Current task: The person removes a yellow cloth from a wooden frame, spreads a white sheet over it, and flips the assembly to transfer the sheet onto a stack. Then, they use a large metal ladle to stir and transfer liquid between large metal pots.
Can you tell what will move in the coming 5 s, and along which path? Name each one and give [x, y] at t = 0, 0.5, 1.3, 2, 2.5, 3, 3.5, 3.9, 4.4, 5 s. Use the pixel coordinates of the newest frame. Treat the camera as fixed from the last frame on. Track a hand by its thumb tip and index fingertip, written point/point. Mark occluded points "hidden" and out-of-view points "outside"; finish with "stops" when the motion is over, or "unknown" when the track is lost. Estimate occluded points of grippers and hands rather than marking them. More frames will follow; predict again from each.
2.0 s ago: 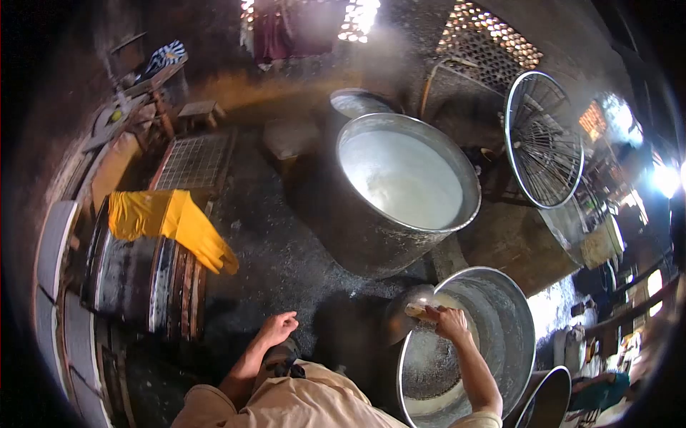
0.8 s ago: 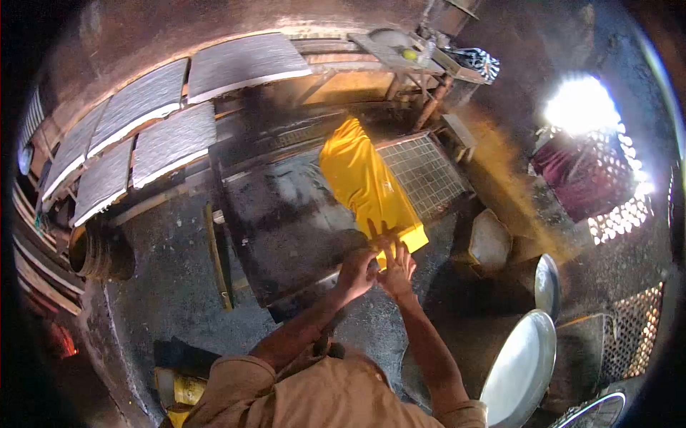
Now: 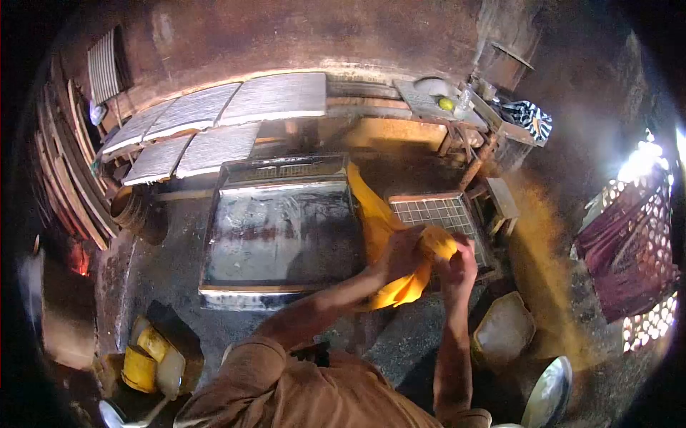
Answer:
yellow cloth: [397, 244] [430, 208] [472, 195] [432, 244] [432, 244] hidden hidden hidden hidden hidden
dark metal press tray: [284, 238] [284, 238] [284, 238] [284, 241] [325, 225] [442, 225] [443, 244] [440, 227] stops
white cloth sheet: hidden hidden hidden hidden hidden [329, 214] [329, 214] [329, 214] [227, 232] [199, 225]
left hand: [428, 243]/[430, 232] [492, 164]/[489, 138] [232, 233]/[237, 230] [199, 279]/[199, 275] [220, 274]/[226, 281] [383, 219]/[384, 224] [394, 255]/[390, 256] [392, 200]/[390, 197] [251, 271]/[234, 258] [177, 274]/[174, 271]
right hand: [430, 256]/[449, 237] [436, 255]/[433, 245] [490, 177]/[501, 166] [361, 277]/[368, 280] [406, 266]/[406, 261] [485, 270]/[484, 269] [475, 295]/[473, 296] [424, 204]/[423, 200] [271, 200]/[279, 188] [210, 198]/[206, 195]

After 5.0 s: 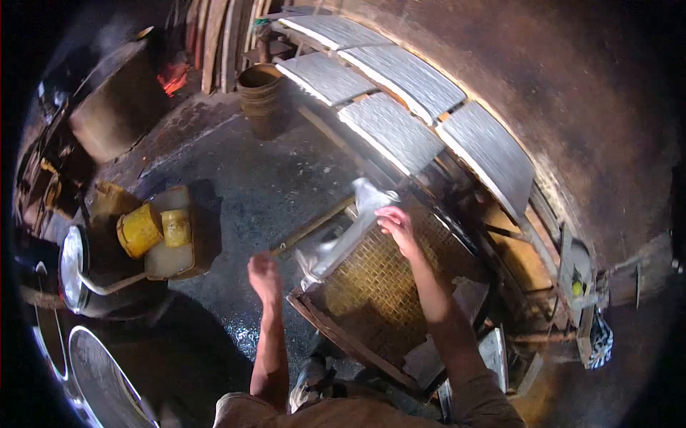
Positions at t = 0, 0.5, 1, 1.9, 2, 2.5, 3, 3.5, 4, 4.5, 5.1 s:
woven bamboo mat: [384, 284] [384, 284] [428, 296] [511, 382] [490, 380] [480, 372] stops
white cloth sheet: [348, 230] [455, 325] [432, 311] [432, 311] [432, 311] [432, 311] [412, 302] [416, 281] [487, 222] [430, 263] [400, 313]
left hand: [280, 260]/[280, 253] [355, 288]/[350, 265] [400, 299]/[391, 291] [527, 371]/[524, 362] [486, 380]/[485, 370] [436, 312]/[440, 304] [327, 269]/[339, 259] [347, 207]/[339, 203] [469, 150]/[466, 141] [396, 197]/[404, 183] [329, 283]/[334, 277]
right hand: [386, 218]/[384, 209] [438, 336]/[441, 322] [430, 399]/[427, 400] outside outside [447, 384]/[452, 378] [446, 374]/[450, 370] [491, 339]/[491, 339] [567, 271]/[565, 258] [493, 290]/[500, 280] [443, 382]/[449, 375]

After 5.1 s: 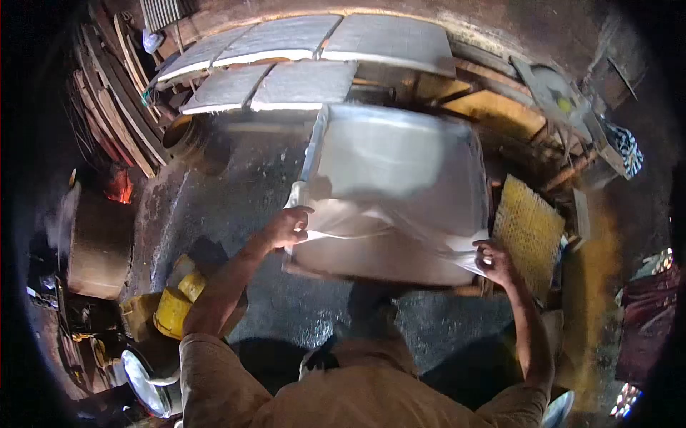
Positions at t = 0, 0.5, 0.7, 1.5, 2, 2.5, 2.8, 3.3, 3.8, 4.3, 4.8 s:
white cloth sheet: [388, 219] [380, 299] [386, 277] [395, 199] [392, 198] [388, 266] [365, 269] [377, 168] stops
dark wooden board with battens: hidden [289, 206] [289, 206] [289, 206] [289, 206] [289, 206] [289, 206] [289, 206] [289, 206] [257, 238] [339, 220]
left hand: [303, 232]/[304, 224] [276, 341]/[287, 335] [273, 274]/[276, 266] [293, 165]/[292, 168] [285, 220]/[284, 219] [279, 258]/[274, 249] [293, 288]/[282, 272] [221, 312]/[227, 310] [219, 306]/[224, 308] [229, 314]/[235, 313] [232, 275]/[236, 276]
right hand: [478, 261]/[478, 249] [476, 356]/[475, 351] [489, 295]/[491, 290] [493, 203]/[490, 206] [493, 247]/[492, 249] [492, 256]/[496, 255] [307, 200]/[307, 194] [288, 223]/[294, 221] [282, 224]/[292, 221] [239, 184]/[241, 186] [419, 279]/[424, 279]

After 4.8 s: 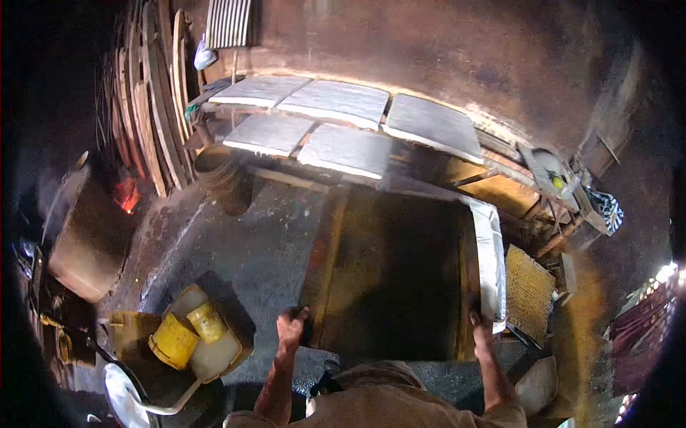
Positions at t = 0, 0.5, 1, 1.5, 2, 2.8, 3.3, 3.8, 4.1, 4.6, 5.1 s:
white cloth sheet: [490, 262] [490, 262] [490, 262] [490, 262] [371, 205] [389, 243] [385, 239] [414, 260] [418, 249] [413, 263] [543, 301]
square wooden mold box: [491, 267] [491, 267] [491, 267] [491, 267] [491, 267] [491, 267] [438, 254] [460, 260] [470, 276] [460, 282] [522, 238]
dark wooden board with battens: [391, 273] [428, 268] [424, 262] [422, 267] [428, 276] [428, 276] [430, 272] [451, 268] [458, 284] [453, 285] [512, 221]
left hand: [305, 309]/[304, 311] [373, 283]/[364, 285] [392, 259]/[385, 240] [403, 256]/[394, 233] [363, 280]/[358, 273] [405, 327]/[402, 322] [370, 260]/[355, 267] [409, 294]/[393, 301] [422, 279]/[411, 276] [517, 299]/[509, 279] [555, 218]/[540, 204]
right hand: [471, 312]/[471, 314] [505, 305]/[503, 304] [497, 270]/[500, 262] [475, 264]/[487, 247] [392, 185]/[390, 176] [436, 184]/[440, 185] [488, 300]/[491, 295] [519, 285]/[516, 286] [510, 324]/[509, 323] [506, 322]/[504, 322] [591, 216]/[585, 209]

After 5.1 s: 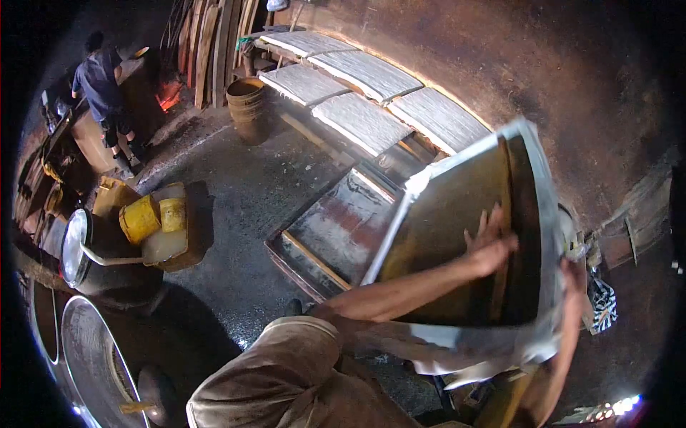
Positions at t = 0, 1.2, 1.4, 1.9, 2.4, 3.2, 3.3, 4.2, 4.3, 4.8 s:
white cloth sheet: [461, 348] [312, 278] [325, 294] [287, 321] [352, 248] stops
square wooden mold box: [466, 257] [355, 242] [355, 242] [355, 242] [355, 242] [358, 245] [357, 246] [388, 238] [405, 242] [541, 343]
left hand: [508, 241]/[499, 220] [243, 266]/[247, 272] [254, 229]/[252, 214] [221, 274]/[220, 266] [312, 203]/[313, 189] [303, 189]/[305, 195] [294, 196]/[298, 203] [304, 180]/[305, 183] [308, 182]/[310, 186] [445, 310]/[447, 316]
right hand: [562, 263]/[559, 256] [319, 260]/[302, 255] [384, 304]/[391, 294] [352, 371]/[349, 368] [427, 280]/[434, 274] [425, 298]/[424, 299] [422, 310]/[421, 312] [447, 333]/[440, 319] [453, 348]/[452, 335] [602, 414]/[595, 407]

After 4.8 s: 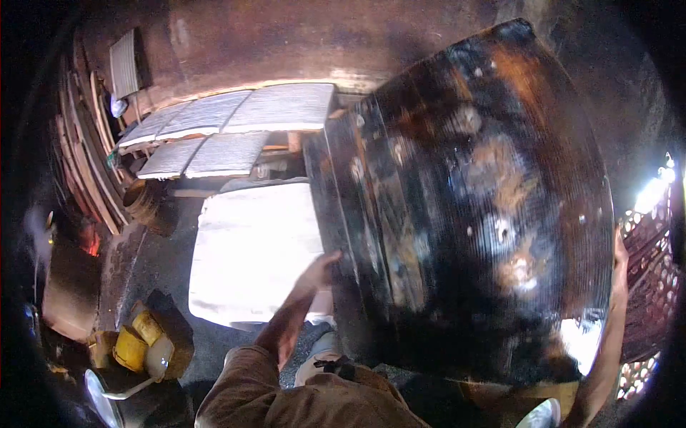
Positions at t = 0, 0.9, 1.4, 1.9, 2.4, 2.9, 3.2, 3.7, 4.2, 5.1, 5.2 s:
white cloth sheet: [257, 255] [257, 255] [257, 255] [257, 255] [257, 255] [269, 262] [275, 270] [241, 263] [281, 245] [378, 259] [372, 268]
square wooden mold box: [466, 214] [455, 243] [445, 259] stops
left hand: [335, 252]/[346, 254] [422, 224]/[425, 233] [403, 245]/[391, 244] [327, 253]/[315, 241] [222, 276]/[208, 261] [197, 276]/[189, 268] [219, 305]/[218, 299] [180, 304]/[184, 306] [254, 309]/[258, 304] [365, 338]/[371, 327] [335, 337]/[339, 326]
right hand: [614, 228]/[599, 227] [426, 243]/[437, 236] [436, 282]/[438, 278] [420, 315]/[418, 315] [292, 236]/[293, 231] [205, 214]/[200, 209] [210, 214]/[207, 213] [194, 180]/[194, 177] [309, 153]/[311, 151] [404, 204]/[400, 204] [381, 227]/[378, 227]

